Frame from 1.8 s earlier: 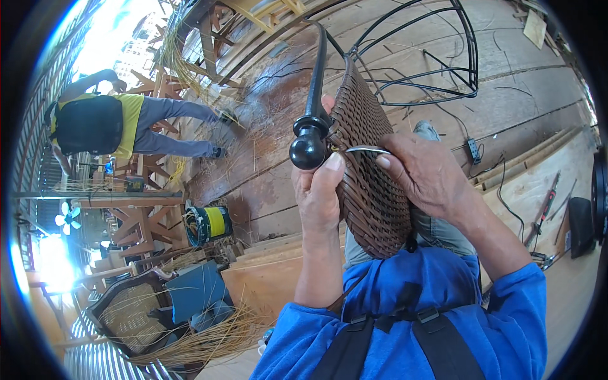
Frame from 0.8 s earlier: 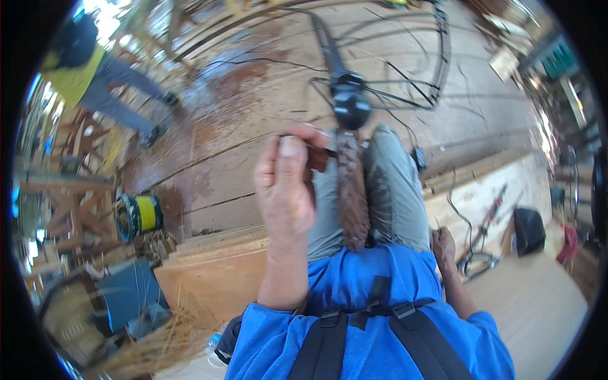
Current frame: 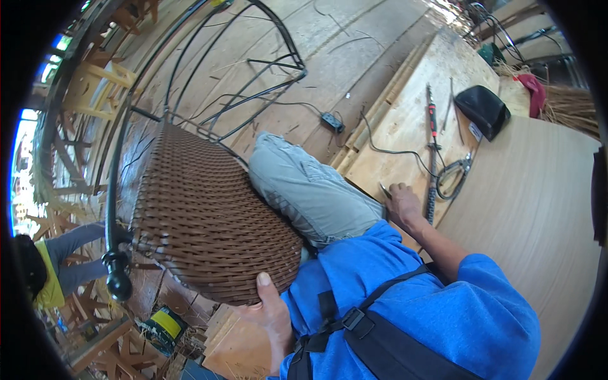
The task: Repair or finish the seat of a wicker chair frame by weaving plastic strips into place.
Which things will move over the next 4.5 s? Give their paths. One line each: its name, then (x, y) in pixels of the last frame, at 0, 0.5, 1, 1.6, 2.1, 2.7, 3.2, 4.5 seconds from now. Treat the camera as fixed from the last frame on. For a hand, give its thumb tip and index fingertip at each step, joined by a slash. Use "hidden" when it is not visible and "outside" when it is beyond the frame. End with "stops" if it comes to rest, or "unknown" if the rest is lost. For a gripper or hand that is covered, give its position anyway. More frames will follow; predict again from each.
metal chair frame with brown woven panel: (209, 214) (204, 213) (74, 111) (259, 113) (258, 121) (242, 125) (239, 127) (264, 122)
small knife with dark handle: (387, 193) (372, 226) (372, 226) hidden hidden hidden hidden hidden
brown plastic weaving strip: hidden hidden hidden (312, 159) (312, 159) (299, 163) (290, 157) hidden
left hand: (260, 276)/(216, 264) (244, 243)/(180, 216) (80, 128)/(79, 58) (264, 189)/(270, 156) (266, 220)/(246, 185) (209, 201)/(192, 198) (193, 170)/(190, 166) (204, 181)/(195, 181)

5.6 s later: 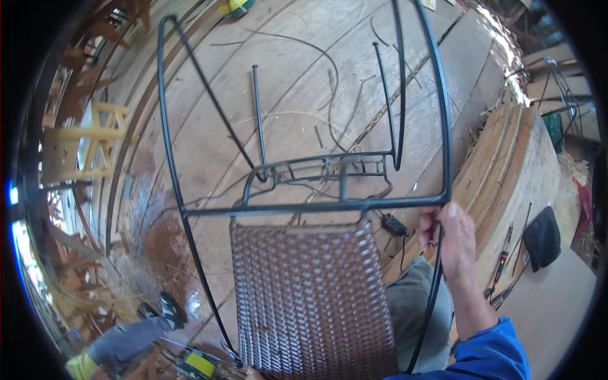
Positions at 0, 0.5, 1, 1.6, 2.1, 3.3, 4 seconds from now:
metal chair frame with brown woven panel: (309, 290) (287, 311) (301, 327) (318, 288) (328, 287) (334, 315) (334, 315)
black-handled scissors: (494, 306) (494, 306) (494, 306) (494, 306) (494, 306) (494, 306) (486, 282)
brown plastic weaving strip: hidden hidden hidden hidden hidden (434, 354) (449, 337)
thin dark plastic strip: (318, 52) (318, 52) (318, 52) (474, 165) (550, 325) (493, 313) hidden
left hand: (251, 367)/(262, 357) (222, 366)/(234, 365) (221, 378)/(232, 378) (252, 365)/(257, 352) (272, 356)/(281, 351) (435, 357)/(439, 347) (449, 342)/(452, 325)
right hand: (454, 197)/(429, 209) (358, 128)/(356, 126) (337, 108)/(332, 103) (458, 185)/(451, 191) unknown

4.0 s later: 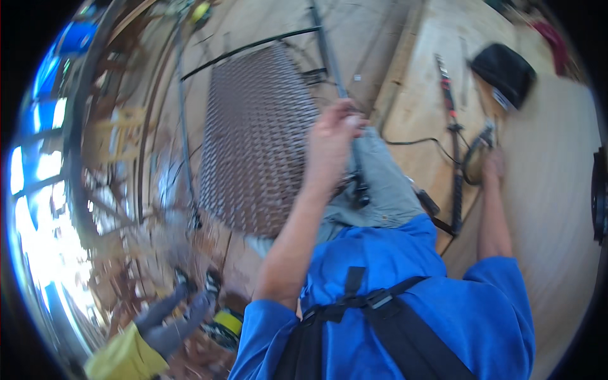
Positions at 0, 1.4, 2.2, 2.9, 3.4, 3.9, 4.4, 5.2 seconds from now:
black-handled scissors: (480, 149) (482, 182) (422, 174) (427, 186) (398, 227) (385, 225) (378, 229) (372, 230)
brown plastic weaving strip: (355, 116) (409, 137) (409, 138) (371, 163) (339, 183) (340, 184) (369, 150) (369, 150)
left hand: (358, 121)/(354, 106) (414, 149)/(412, 143) (407, 153)/(408, 150) (383, 159)/(385, 163) (316, 194)/(318, 184) (322, 198)/(328, 186) (320, 192)/(327, 187) (319, 193)/(326, 185)
right hand: (486, 148)/(490, 152) (486, 175)/(484, 168) (411, 179)/(415, 152) (418, 197)/(422, 186) (378, 213)/(384, 240) (368, 199)/(368, 232) (360, 200)/(360, 232) (359, 198)/(354, 231)

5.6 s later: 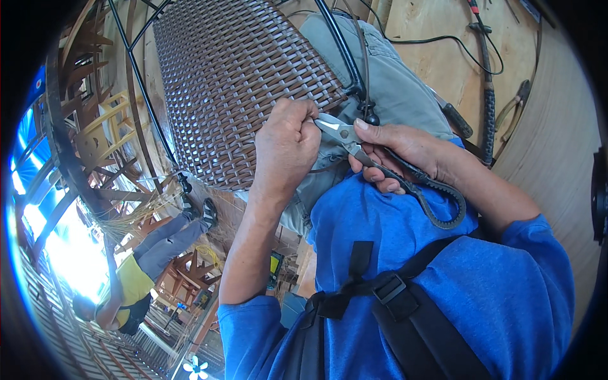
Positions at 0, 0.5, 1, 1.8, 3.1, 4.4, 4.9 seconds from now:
metal chair frame with brown woven panel: (237, 81) (237, 81) (247, 87) (271, 88) (279, 81) (252, 49) (252, 49)
small knife with dark handle: (452, 115) (452, 115) (452, 115) hidden hidden (432, 136) (257, 116)
black-handled scissors: (382, 164) (502, 74) (507, 59) stops
brown plastic weaving strip: (364, 55) (364, 55) (245, 45) (308, 69) (307, 39) outside (427, 39)
left hand: (305, 124)/(314, 114) (220, 99)/(241, 101) (158, 173)/(169, 172) (172, 176)/(184, 174) (169, 184)/(183, 179) (396, 120)/(413, 126) (258, 137)/(259, 116)
right hand: (357, 123)/(362, 170) (503, 34)/(482, 62) (447, 15)/(446, 6) (349, 23)/(352, 24) (336, 16)/(338, 17) (425, 156)/(419, 117) (449, 67)/(433, 51)

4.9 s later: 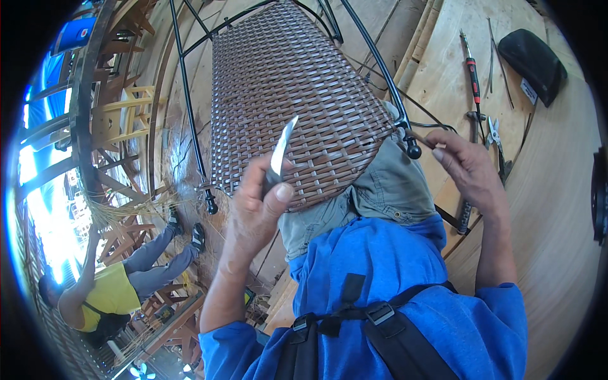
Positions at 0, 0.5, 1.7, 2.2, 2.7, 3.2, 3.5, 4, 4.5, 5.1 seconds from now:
small knife with dark handle: (278, 163) (290, 156) (353, 147) hidden hidden hidden hidden (328, 154) (332, 156) (337, 158)
brown plastic weaving strip: (423, 141) (418, 116) (373, 133) (373, 132) (365, 136) (358, 141) (302, 155) (340, 143) (351, 145) (339, 145)
left hand: (291, 186)/(288, 168) (279, 151)/(282, 144) (341, 155)/(335, 147) (351, 151)/(341, 150) (359, 146)/(334, 142) (360, 145)/(331, 151) (270, 165)/(236, 172) (303, 164)/(296, 161) (321, 164)/(316, 158) (332, 160)/(318, 154)
right hand: (437, 155)/(429, 141) (435, 131)/(434, 125) (391, 130)/(395, 129) (394, 131)/(403, 135) (379, 131)/(387, 131) (376, 132)/(385, 133) (343, 108)/(349, 105) (371, 138)/(373, 131) (380, 138)/(385, 133) (363, 144)/(372, 142)

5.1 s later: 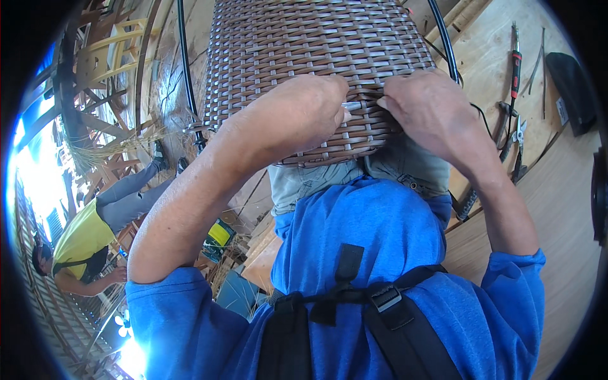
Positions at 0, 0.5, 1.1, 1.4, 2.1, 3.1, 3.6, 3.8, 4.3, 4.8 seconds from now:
small knife with dark handle: (350, 106) (248, 111) (195, 147) (201, 138) (317, 114) (204, 145) (259, 125) (185, 161) (196, 145) (293, 127)
brown plastic weaving strip: (369, 95) (283, 103) (340, 101) (345, 104) (344, 99) (277, 109) (304, 110) (305, 110) (310, 116) (316, 111)
left hand: (352, 110)/(334, 100) (245, 119)/(220, 126) (282, 128)/(281, 120) (285, 127)/(284, 124) (311, 120)/(298, 115) (246, 121)/(220, 126) (234, 143)/(238, 135) (245, 137)/(249, 129) (266, 131)/(265, 129) (287, 128)/(275, 127)
right hand: (392, 99)/(401, 100) (312, 97)/(324, 98) (380, 105)/(388, 104) (377, 106)/(379, 100) (368, 98)/(382, 101) (361, 23)/(368, 41) (328, 112)/(335, 101) (337, 111)/(342, 105) (339, 118)/(345, 116) (340, 105)/(353, 107)

